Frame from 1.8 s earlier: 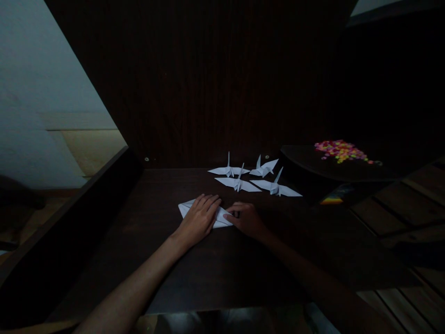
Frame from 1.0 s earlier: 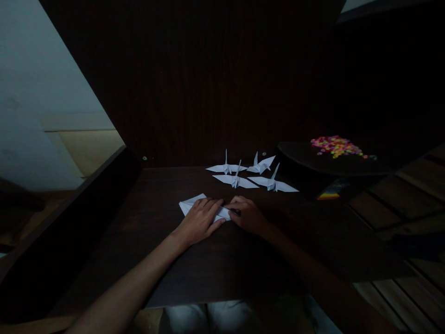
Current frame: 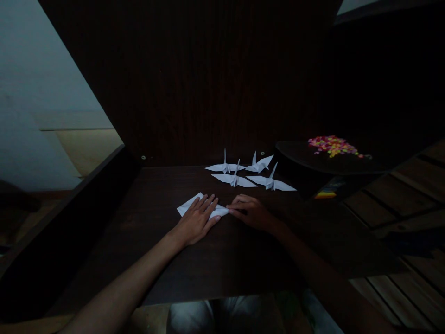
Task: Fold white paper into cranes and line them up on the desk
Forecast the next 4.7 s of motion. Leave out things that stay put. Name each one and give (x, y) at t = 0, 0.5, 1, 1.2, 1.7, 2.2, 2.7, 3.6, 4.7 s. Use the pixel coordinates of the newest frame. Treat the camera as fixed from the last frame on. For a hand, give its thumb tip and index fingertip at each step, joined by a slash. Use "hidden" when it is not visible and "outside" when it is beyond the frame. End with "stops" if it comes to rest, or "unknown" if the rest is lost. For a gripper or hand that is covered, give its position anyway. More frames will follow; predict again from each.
partly folded white paper: (202, 208) (201, 209) (195, 214) (193, 216) (195, 214) stops
right hand: (231, 211)/(225, 210) (228, 214)/(225, 211) (223, 212)/(219, 209) (221, 210)/(218, 210) (228, 210)/(221, 210) (231, 207)/(219, 208) (223, 206)/(224, 212) (221, 214)/(221, 216) (225, 226)/(225, 225)

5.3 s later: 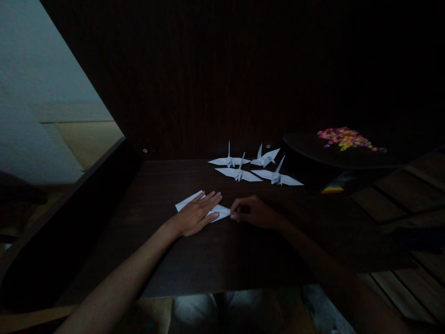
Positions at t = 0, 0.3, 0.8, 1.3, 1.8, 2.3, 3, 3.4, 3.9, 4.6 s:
left hand: (217, 216)/(223, 198) (218, 222)/(224, 198) (218, 219)/(222, 197) (215, 213)/(223, 199) (216, 214)/(223, 201) (218, 219)/(224, 199) (218, 219)/(224, 199) (217, 216)/(225, 203) (221, 214)/(226, 200) (221, 220)/(231, 207)
right hand: (231, 218)/(232, 217) (232, 218)/(232, 217) (232, 215)/(234, 216) (228, 215)/(222, 212) (226, 214)/(225, 215) (231, 218)/(231, 217) (234, 217)/(233, 218) (241, 213)/(234, 214) (228, 213)/(229, 214) (236, 213)/(234, 211)

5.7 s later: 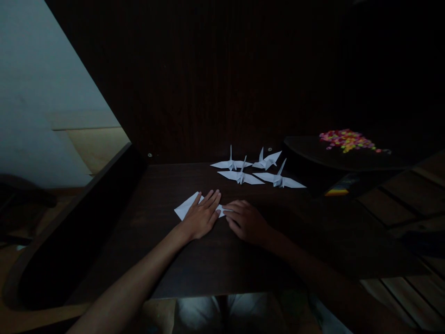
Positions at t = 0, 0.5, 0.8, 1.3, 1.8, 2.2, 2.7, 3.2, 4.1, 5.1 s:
partly folded white paper: (201, 209) (209, 218) (221, 224) (221, 226) (221, 224) (221, 225) (221, 227) stops
left hand: (219, 212)/(222, 196) (215, 211)/(218, 206) (216, 217)/(220, 210) (217, 219)/(222, 199) (216, 211)/(222, 197) (216, 212)/(219, 197) (216, 212)/(218, 195) stops
right hand: (228, 219)/(221, 216) (229, 213)/(222, 204) (227, 211)/(222, 201) (227, 211)/(219, 200) (227, 212)/(218, 204) (226, 212)/(219, 206) (226, 212)/(218, 208) stops

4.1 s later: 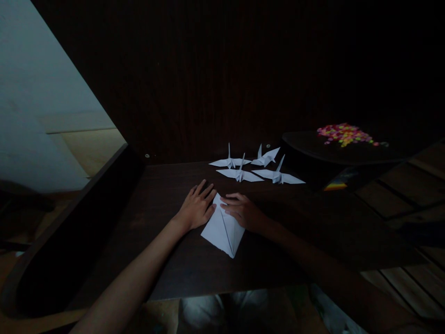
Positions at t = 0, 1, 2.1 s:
left hand: (215, 205)/(216, 191) (216, 205)/(218, 191) (227, 241)/(225, 200)
right hand: (227, 211)/(219, 208) (227, 211)/(218, 208) (235, 251)/(220, 207)

